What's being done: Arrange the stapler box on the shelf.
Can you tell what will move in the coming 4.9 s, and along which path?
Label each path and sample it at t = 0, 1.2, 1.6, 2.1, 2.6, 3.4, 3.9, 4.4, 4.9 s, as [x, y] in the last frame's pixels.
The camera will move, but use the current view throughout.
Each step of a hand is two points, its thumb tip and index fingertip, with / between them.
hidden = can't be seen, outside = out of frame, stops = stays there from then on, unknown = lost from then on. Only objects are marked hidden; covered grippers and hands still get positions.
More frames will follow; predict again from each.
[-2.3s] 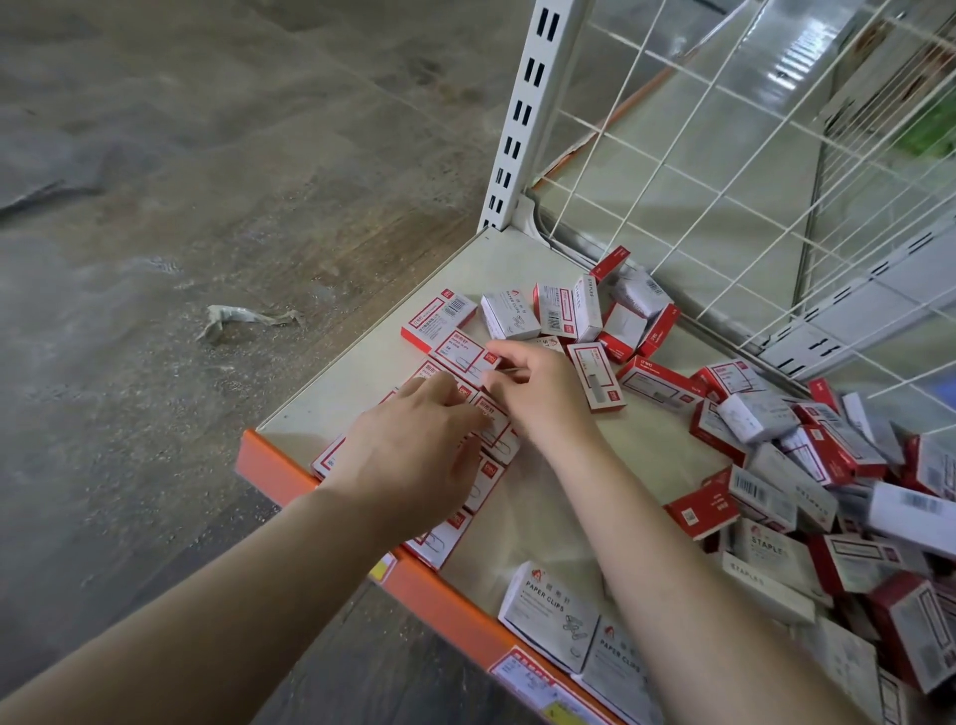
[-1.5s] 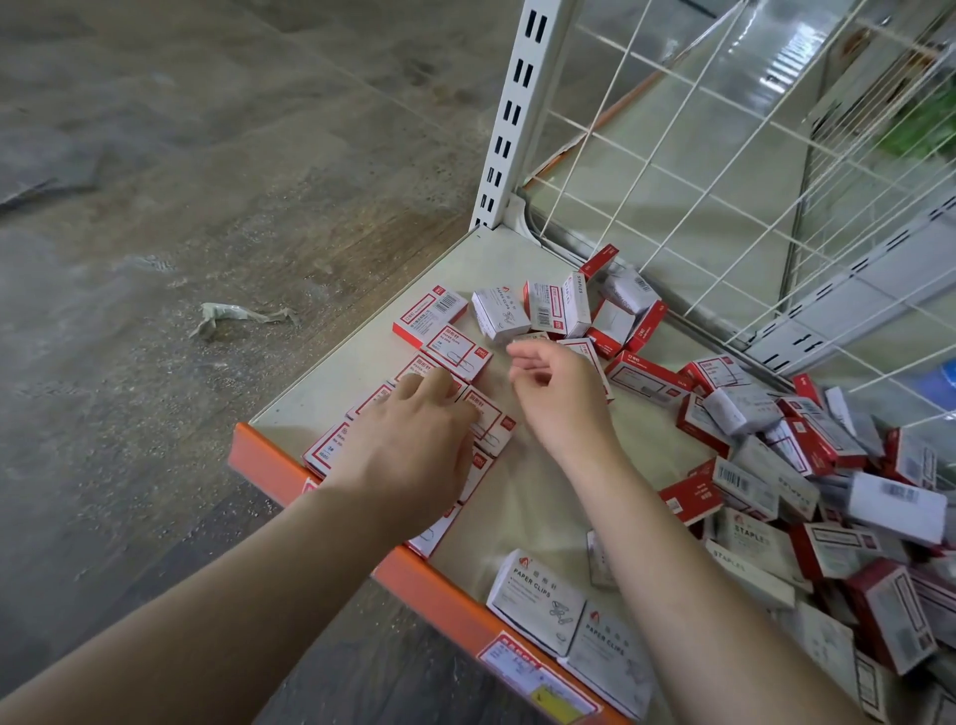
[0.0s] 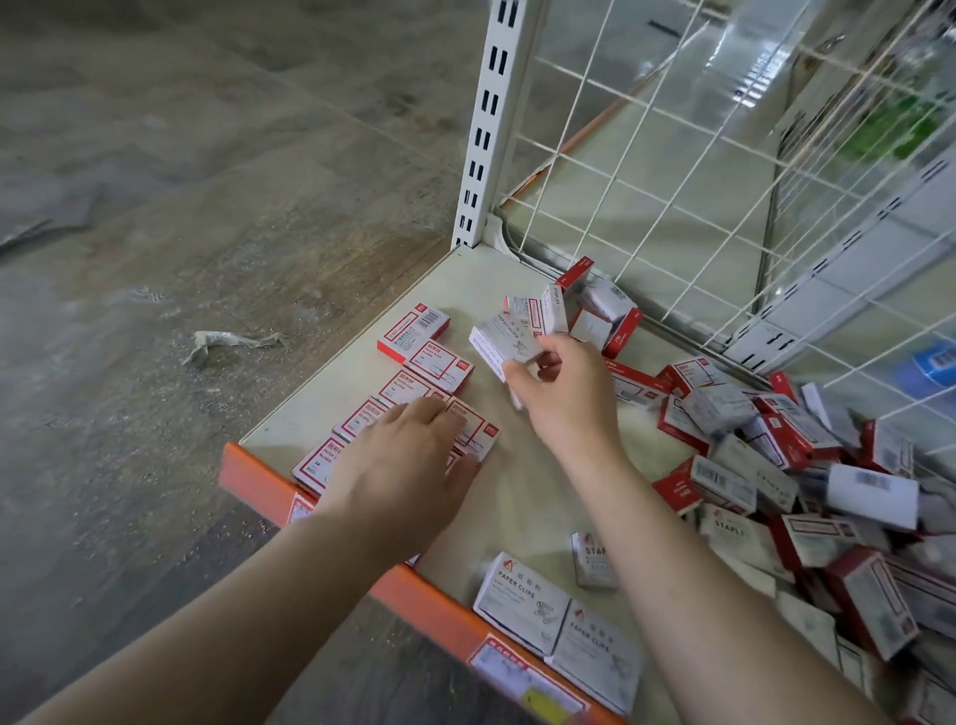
white paper clips box: [505, 344] [591, 490] [606, 511] [544, 541] [546, 548] stops
white staples box: [593, 559] [593, 559] [593, 559] [604, 567] [619, 577] [640, 536] [705, 594] stops
left hand: [483, 434]/[479, 391] [557, 477]/[558, 437] [549, 497]/[543, 446] [505, 495]/[510, 460] [524, 514]/[532, 478] [527, 516]/[543, 475] [522, 526]/[534, 481] [523, 530]/[531, 484] [540, 519]/[547, 477]
right hand: [506, 357]/[528, 338] [597, 531]/[618, 463] [618, 539]/[625, 480] [549, 549]/[564, 486] [602, 553]/[597, 506] [593, 522]/[576, 482] [561, 542]/[558, 495] [562, 545]/[561, 495] [604, 525]/[595, 487]

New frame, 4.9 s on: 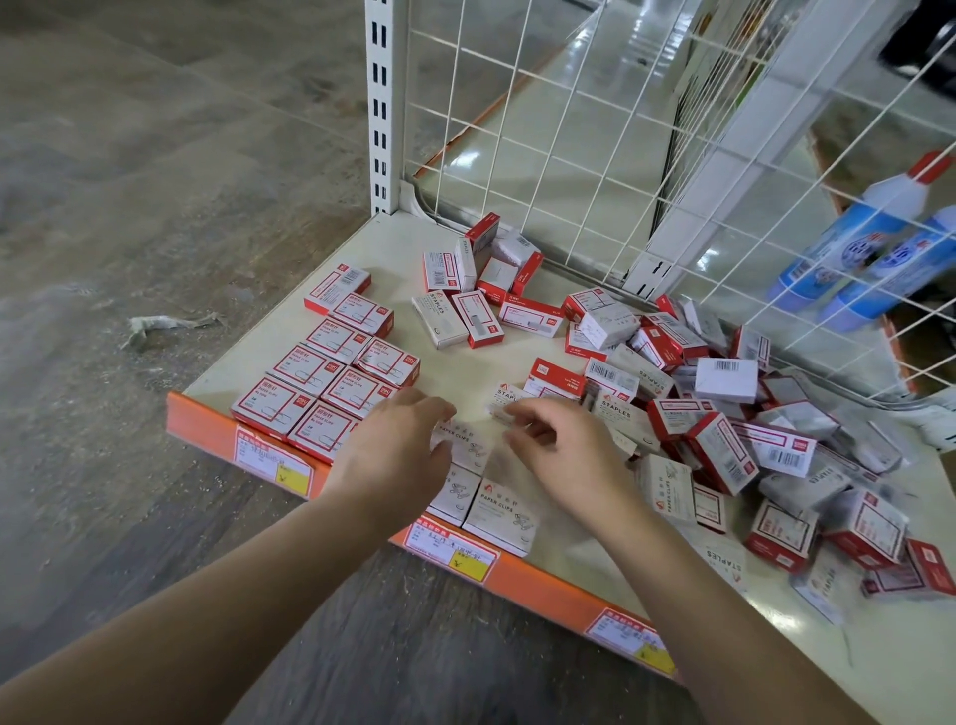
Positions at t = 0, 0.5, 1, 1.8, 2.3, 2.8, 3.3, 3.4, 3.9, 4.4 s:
red and white small box: [554, 383] [557, 384] [559, 365] [507, 403] [507, 431] [509, 394] [495, 402] [494, 401] [489, 399] [468, 343]
left hand: [450, 421]/[458, 390] [484, 432]/[492, 413] [487, 422]/[498, 388] [481, 385]/[478, 383] [490, 398]/[487, 381] [487, 409]/[501, 390] [458, 392]/[466, 363] [454, 390]/[464, 363] [452, 382]/[466, 369] [398, 361]/[404, 332]
right hand: [507, 421]/[500, 395] [560, 389]/[569, 370] [564, 363]/[577, 347] [532, 411]/[520, 394] [514, 419]/[506, 388] [530, 390]/[536, 341] [499, 436]/[505, 367] [497, 436]/[505, 369] [487, 433]/[498, 380] [473, 368]/[472, 348]

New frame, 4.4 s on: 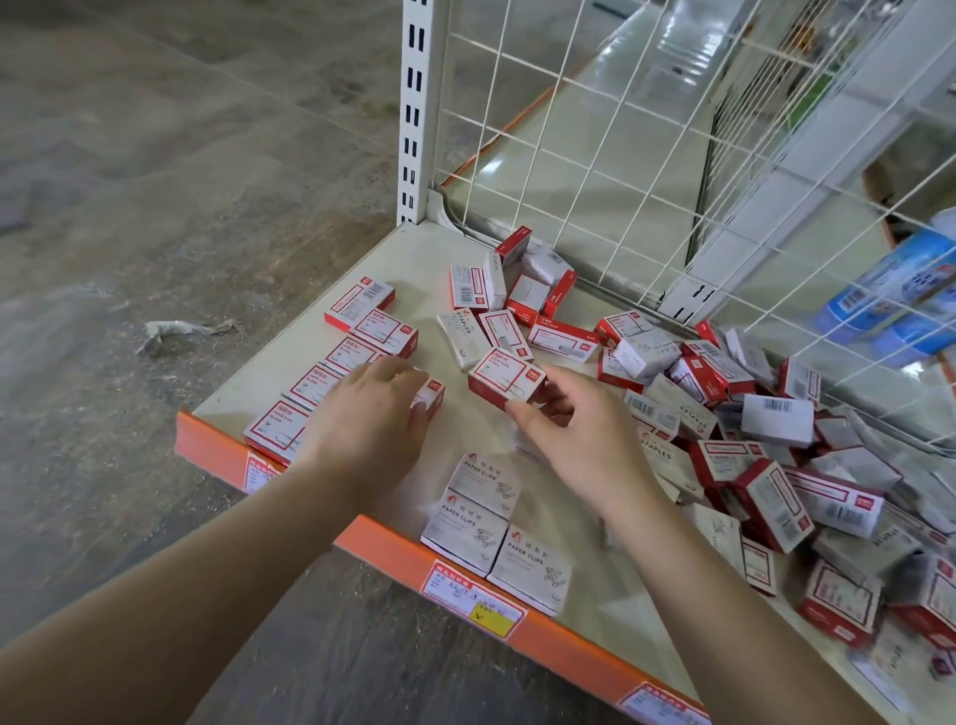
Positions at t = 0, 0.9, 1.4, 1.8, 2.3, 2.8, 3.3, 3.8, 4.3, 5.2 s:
red and white small box: [506, 380] [461, 354] [453, 343] [442, 354] [441, 356] stops
flat red and white staples box: [505, 333] [505, 333] [505, 333] [505, 333] [505, 333] [505, 333] [509, 324] [514, 329] [541, 354] [549, 425]
left hand: [424, 388]/[431, 355] [397, 376]/[408, 364] [396, 374]/[409, 366] [400, 374]/[412, 361] [400, 376]/[412, 363] [404, 368]/[426, 323] [421, 358]/[432, 329] [442, 388]/[444, 387] [446, 408]/[456, 411] [507, 419]/[511, 401]
right hand: [506, 400]/[504, 377] [463, 367]/[462, 358] [459, 357]/[457, 341] [448, 360]/[440, 358] [454, 358]/[452, 330] [453, 356]/[443, 337] [501, 345]/[504, 330] [499, 352]/[521, 357] [549, 378]/[560, 363] [573, 463]/[583, 400]

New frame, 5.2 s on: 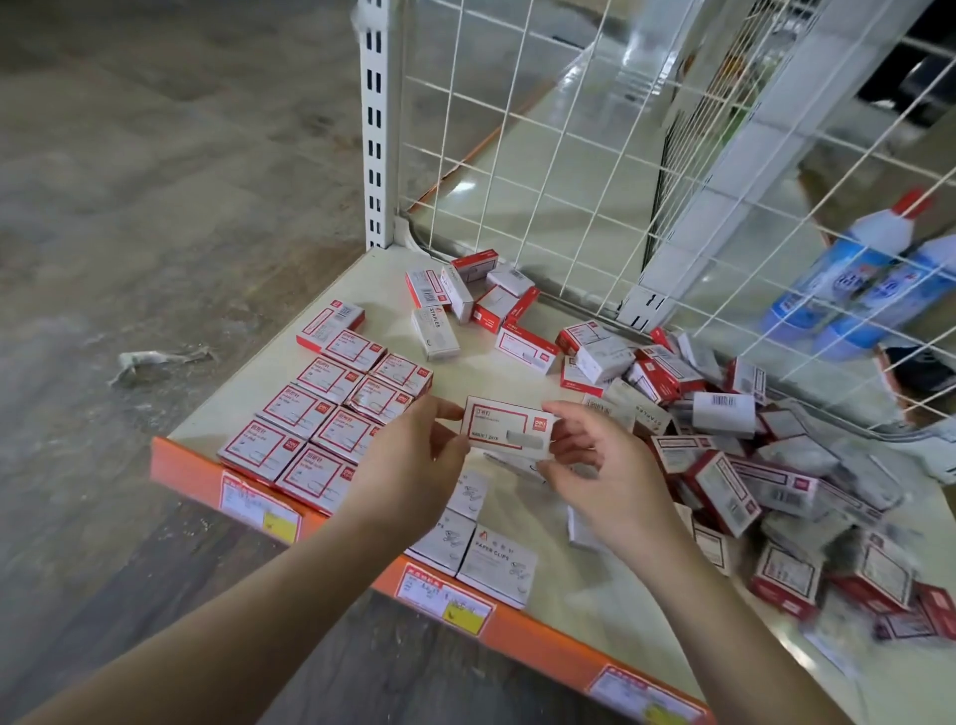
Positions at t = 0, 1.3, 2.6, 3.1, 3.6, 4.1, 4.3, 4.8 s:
flat red and white staples box: [508, 428] [656, 641] [623, 631] [611, 626] stops
white paper clips box: [667, 527] [667, 527] [667, 527] [667, 527] [669, 531] [628, 547] [616, 537] [592, 549]
left hand: [467, 424]/[472, 407] [629, 557]/[647, 530] [628, 586]/[637, 560] [609, 539]/[622, 517] [590, 527]/[603, 507] [586, 496]/[585, 474] [600, 520]/[593, 502] [586, 521]/[576, 486]
right hand: [533, 462]/[536, 402] [682, 672]/[671, 608] [651, 621]/[630, 585] [692, 576]/[710, 579] [639, 535]/[686, 510] [634, 569]/[646, 509] [615, 563]/[629, 503] [620, 529]/[602, 488]

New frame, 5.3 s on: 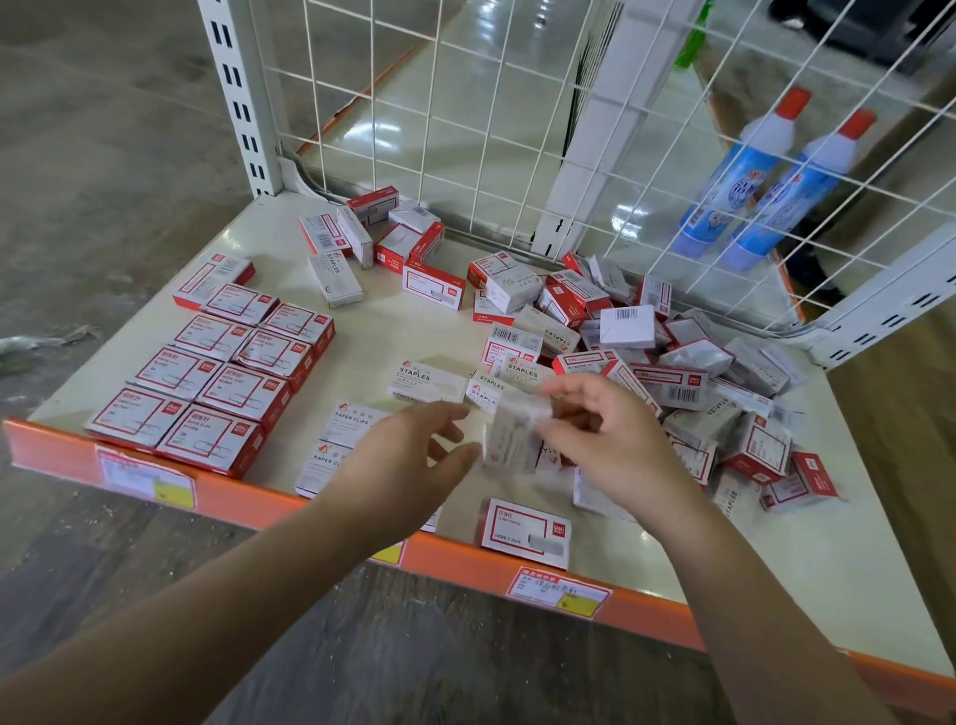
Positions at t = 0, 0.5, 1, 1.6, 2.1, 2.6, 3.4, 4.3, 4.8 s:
white paper clips box: [517, 431] [501, 399] [490, 412] [481, 419] [429, 440] [419, 444] [435, 449] stops
left hand: [482, 431]/[477, 389] [473, 424]/[485, 383] [439, 406]/[450, 381] [423, 412]/[435, 388] [378, 443]/[389, 402] [390, 436]/[404, 394] [417, 425]/[432, 397] [442, 399]/[445, 363] [433, 395]/[448, 381]
right hand: [532, 419]/[529, 384] [516, 408]/[523, 353] [496, 452]/[497, 397] [483, 456]/[494, 422] [443, 457]/[442, 435] [434, 446]/[429, 410] [514, 421]/[509, 390] [527, 389]/[529, 379] [506, 431]/[510, 380]

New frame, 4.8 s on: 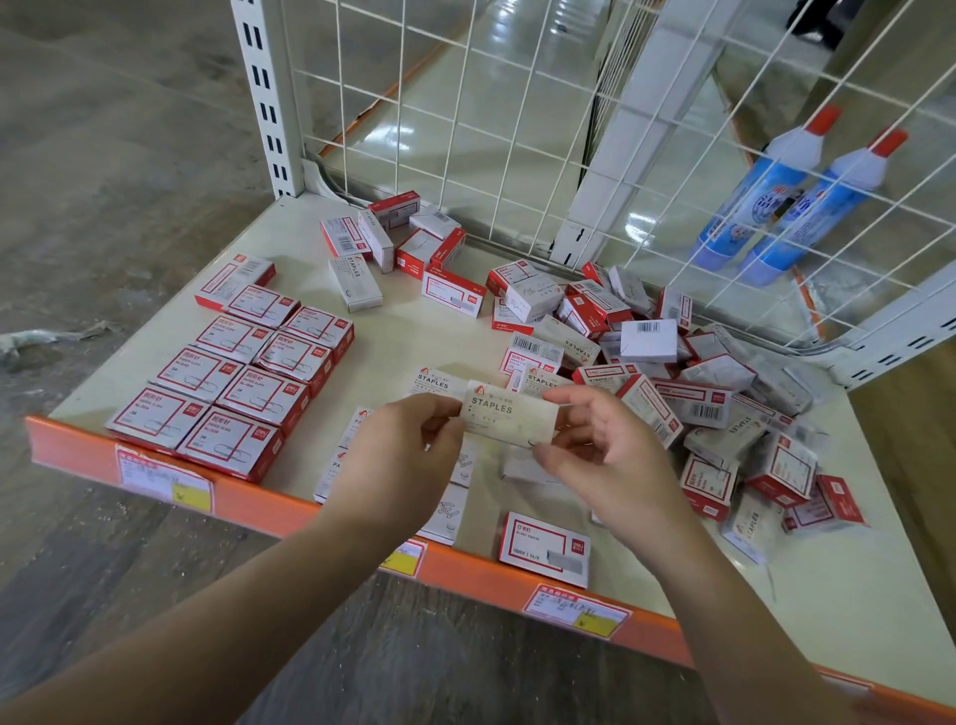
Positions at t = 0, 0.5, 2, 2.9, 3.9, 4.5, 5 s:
white staples box: [509, 416] [515, 424] [784, 615] [768, 614] [768, 621] [772, 623] hidden
left hand: [455, 405]/[470, 391] [464, 416]/[472, 393] [759, 614]/[775, 555] [738, 582]/[759, 547] [688, 558]/[700, 532] [620, 494]/[624, 466] [559, 466]/[567, 443]
right hand: [528, 445]/[534, 393] [539, 456]/[537, 393] [807, 643]/[789, 583] [798, 571]/[779, 548] [776, 598]/[760, 577] [732, 539]/[721, 524] [655, 525]/[645, 475]

